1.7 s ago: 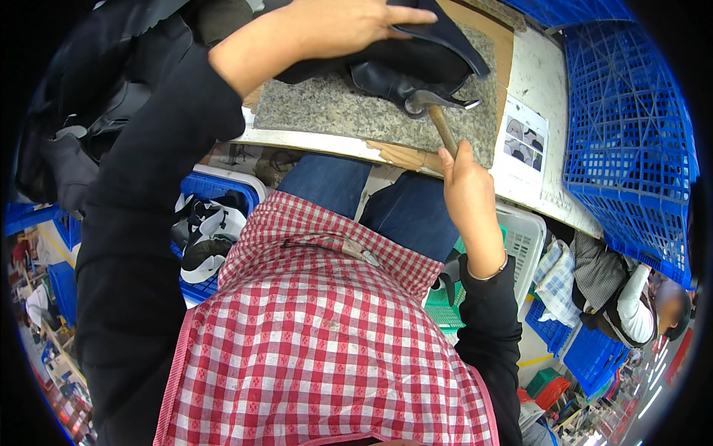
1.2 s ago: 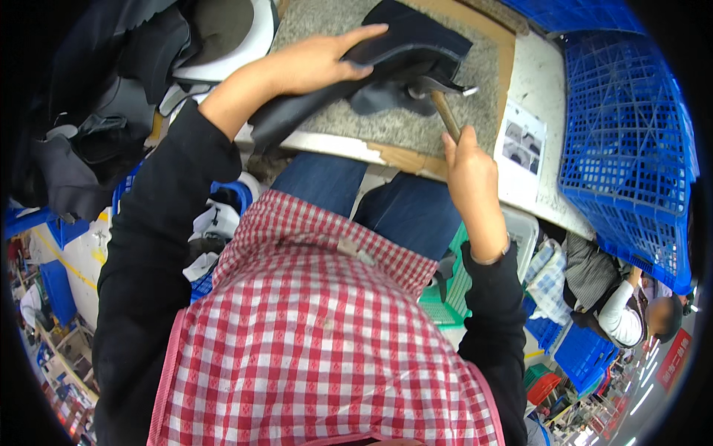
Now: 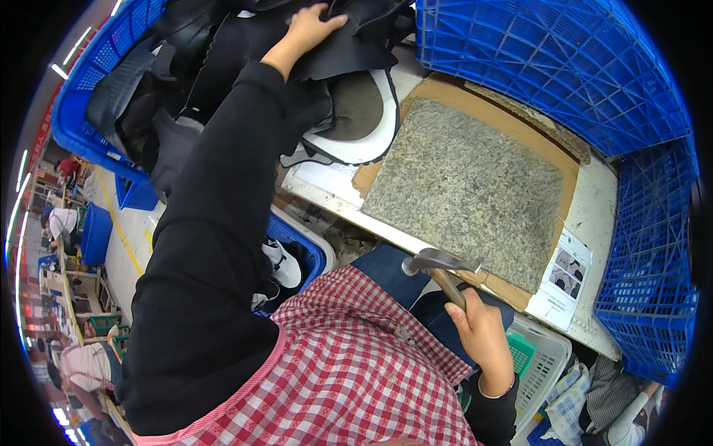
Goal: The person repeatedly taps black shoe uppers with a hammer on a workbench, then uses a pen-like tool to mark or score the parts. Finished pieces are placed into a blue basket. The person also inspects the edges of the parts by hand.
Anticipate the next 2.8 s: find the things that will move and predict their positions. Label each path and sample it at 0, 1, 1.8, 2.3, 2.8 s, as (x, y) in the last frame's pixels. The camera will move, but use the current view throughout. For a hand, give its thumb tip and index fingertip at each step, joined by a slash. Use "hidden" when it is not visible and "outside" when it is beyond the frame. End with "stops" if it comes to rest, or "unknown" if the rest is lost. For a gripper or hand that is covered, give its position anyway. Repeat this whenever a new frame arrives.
claw hammer with wooden handle: (448, 285) (535, 263) (495, 232) (514, 250) (501, 250)
black shoe upper: (348, 39) (481, 183) (487, 186) (501, 193) (503, 200)
left hand: (340, 19)/(320, 7) (465, 177)/(479, 153) (474, 196)/(482, 164) (499, 223)/(530, 166) (472, 178)/(495, 175)
right hand: (447, 306)/(462, 305) (525, 295)/(530, 300) (495, 254)/(507, 256) (508, 275)/(516, 278) (497, 274)/(509, 279)

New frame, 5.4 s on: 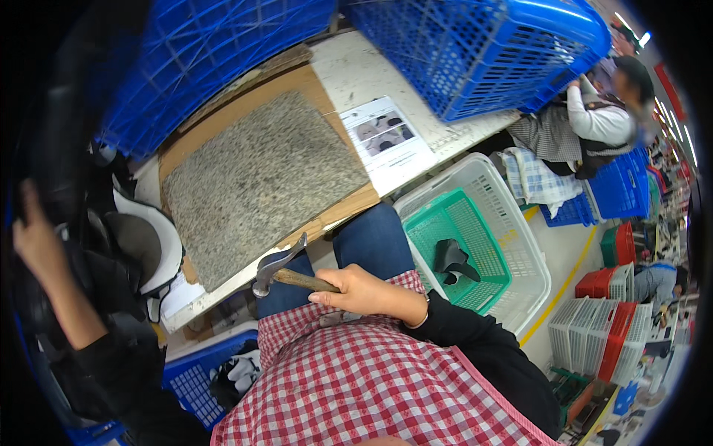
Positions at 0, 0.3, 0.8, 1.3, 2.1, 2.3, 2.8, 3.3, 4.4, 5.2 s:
claw hammer with wooden handle: (299, 280) (336, 258) (358, 252) (394, 231) (403, 252) (400, 245) (401, 246) (400, 246) (431, 235) (290, 173)
black shoe upper: (72, 123) (255, 157) (246, 168) (241, 161) (228, 162) (229, 160) (231, 160) (234, 162) (266, 160) (269, 161)
left hand: (60, 175)/(47, 159) (193, 204)/(209, 159) (198, 237)/(212, 191) (200, 223)/(203, 191) (193, 228)/(188, 199) (196, 228)/(190, 198) (197, 230)/(191, 198) (199, 231)/(193, 198) (242, 209)/(249, 172) (243, 147)/(241, 141)
right hand: (311, 300)/(323, 295) (344, 281)/(355, 282) (358, 271)/(364, 274) (385, 247)/(388, 257) (392, 251)/(397, 259) (390, 247)/(395, 255) (389, 246)/(394, 254) (388, 246)/(395, 253) (418, 237)/(415, 247) (305, 186)/(324, 178)

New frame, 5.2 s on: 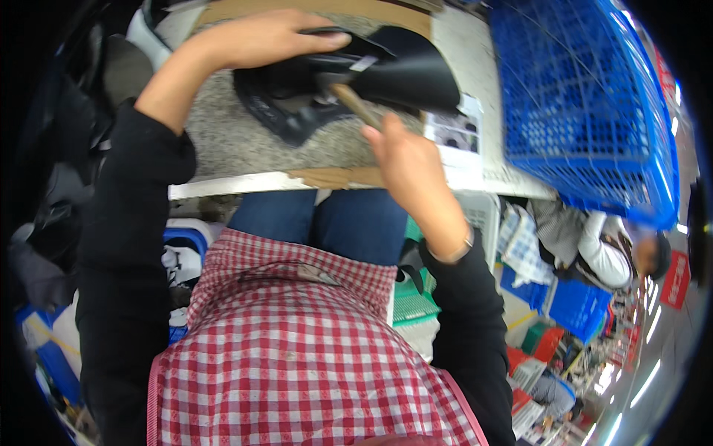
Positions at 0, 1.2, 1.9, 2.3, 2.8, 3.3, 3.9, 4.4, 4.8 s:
claw hammer with wooden handle: (356, 106) (368, 123) (416, 143) (377, 132) (388, 110) (350, 110) (318, 120) (360, 79) (345, 81)
black shoe upper: (345, 78) (348, 67) (346, 3) (301, 64) (276, 93) (273, 95) (277, 94) (153, 321) hidden
left hand: (334, 43)/(327, 35) (290, 67)/outside outside (291, 63)/(339, 18) (282, 82)/(284, 38) (275, 77)/(277, 42) (277, 75)/(279, 39) (160, 342)/(142, 315) (64, 214)/(44, 192)
right hand: (363, 130)/(387, 136) (370, 150)/(388, 153) (408, 187)/(422, 183) (379, 158)/(395, 159) (392, 140)/(411, 146) (362, 129)/(383, 133) (330, 148)/(352, 148) (379, 103)/(383, 89) (413, 81)/(425, 87)

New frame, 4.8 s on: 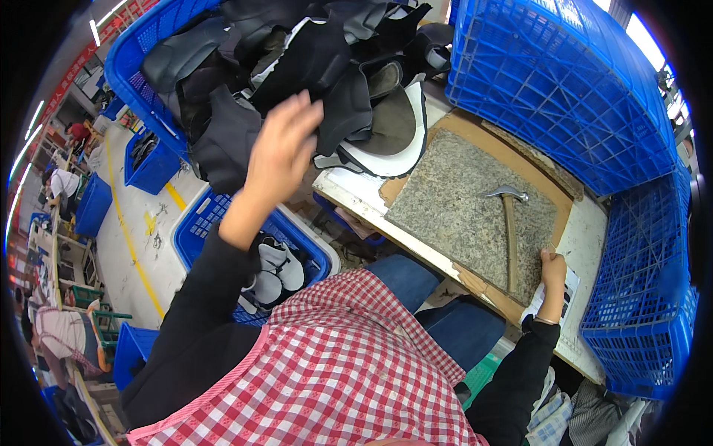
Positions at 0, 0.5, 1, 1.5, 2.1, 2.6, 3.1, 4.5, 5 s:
claw hammer with wooden handle: (510, 226) (510, 226) (520, 240) (563, 300) (562, 310) stops
black marking pen: hidden (561, 243) (521, 243) (570, 318) (537, 300) (528, 270) (526, 269) (536, 282) (532, 282)
black shoe upper: (303, 65) (296, 35) (503, 124) (514, 224) (533, 198) (526, 194) (524, 196) (542, 198) (542, 198)
black shoe upper with white lining: (384, 128) (384, 128) (384, 128) (384, 128) (384, 128) (384, 128) (384, 128) (384, 128) (384, 109)
left hand: (302, 148)/(311, 119) (277, 45)/(252, 34) (472, 143)/(470, 127) (512, 170)/(536, 168) (527, 231)/(547, 216) (513, 232)/(514, 222) (514, 233)/(516, 223) (351, 141)/(363, 111) (341, 78)/(347, 69)
right hand: (542, 249)/(548, 257) (548, 250)/(549, 259) (515, 256)/(529, 258) (567, 307)/(550, 303) (530, 269)/(520, 271) (516, 244)/(517, 251) (512, 243)/(515, 256) (532, 254)/(523, 253) (530, 253)/(521, 252)

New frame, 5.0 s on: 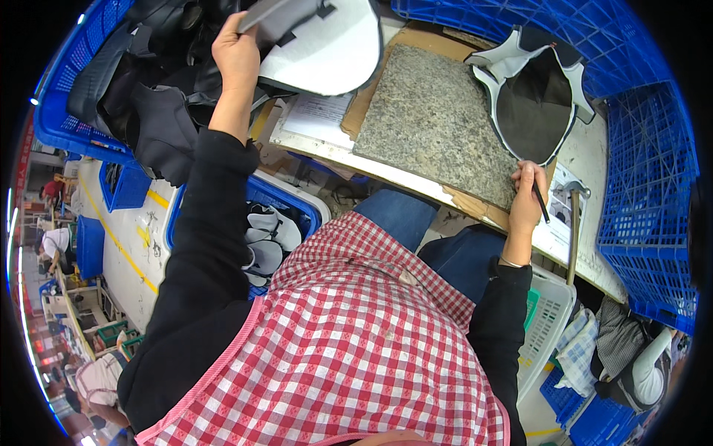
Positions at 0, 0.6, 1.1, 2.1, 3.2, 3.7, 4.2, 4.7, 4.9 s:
black marking pen: (538, 197) (519, 171) (507, 160) (549, 223) (480, 186) (499, 141) (511, 106) (537, 132) (546, 145)
black shoe upper with white lining: (317, 39) (419, 92) (420, 102) (537, 117) (576, 145) stops
black shoe upper: hidden hidden hidden (277, 51) (277, 51) (349, 118) (477, 97) (463, 87) (460, 84)
left hand: (262, 24)/(266, 14) (413, 115)/(426, 97) (404, 118)/(420, 108) (497, 96)/(526, 89) outside unknown
right hand: (529, 165)/(519, 164) (495, 149)/(501, 159) (479, 140)/(488, 157) (549, 192)/(544, 177) (456, 152)/(470, 138) (397, 101)/(399, 91) (495, 90)/(502, 91) (509, 110)/(507, 94) (538, 116)/(533, 100)

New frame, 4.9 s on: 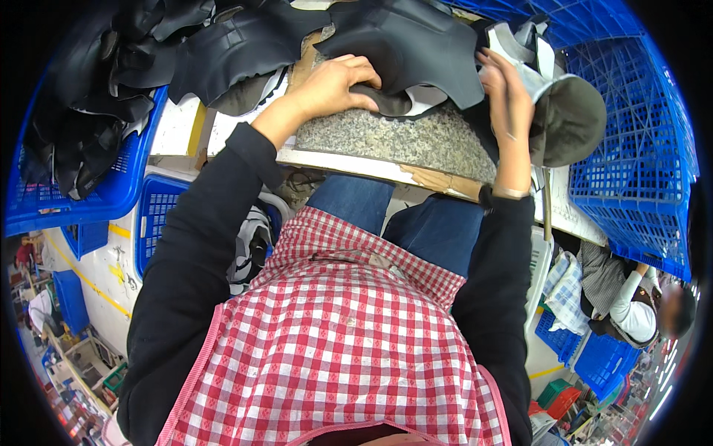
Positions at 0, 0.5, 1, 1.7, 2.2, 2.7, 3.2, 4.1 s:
black marking pen: (507, 106) (468, 132) (459, 130) (459, 122) (487, 153) (425, 121) (423, 120) (445, 135)
black shoe upper: (403, 54) (424, 56) (421, 63) (435, 54) (443, 70) stops
black shoe upper: (239, 54) (239, 54) (239, 54) (238, 56) (294, 83) (320, 79) (321, 79) (369, 22)
left hand: (370, 107)/(376, 84) (419, 99)/(413, 89) (421, 101)/(414, 91) (250, 103)/(242, 87) (372, 108)/(363, 94) (367, 108)/(363, 97) (368, 111)/(364, 99) (314, 36)/outside
right hand: (495, 75)/(488, 59) (429, 109)/(441, 120) (422, 114)/(434, 127) (437, 101)/(445, 93) (474, 123)/(441, 111) (381, 112)/(395, 119) (379, 113)/(395, 123) (407, 112)/(403, 117)

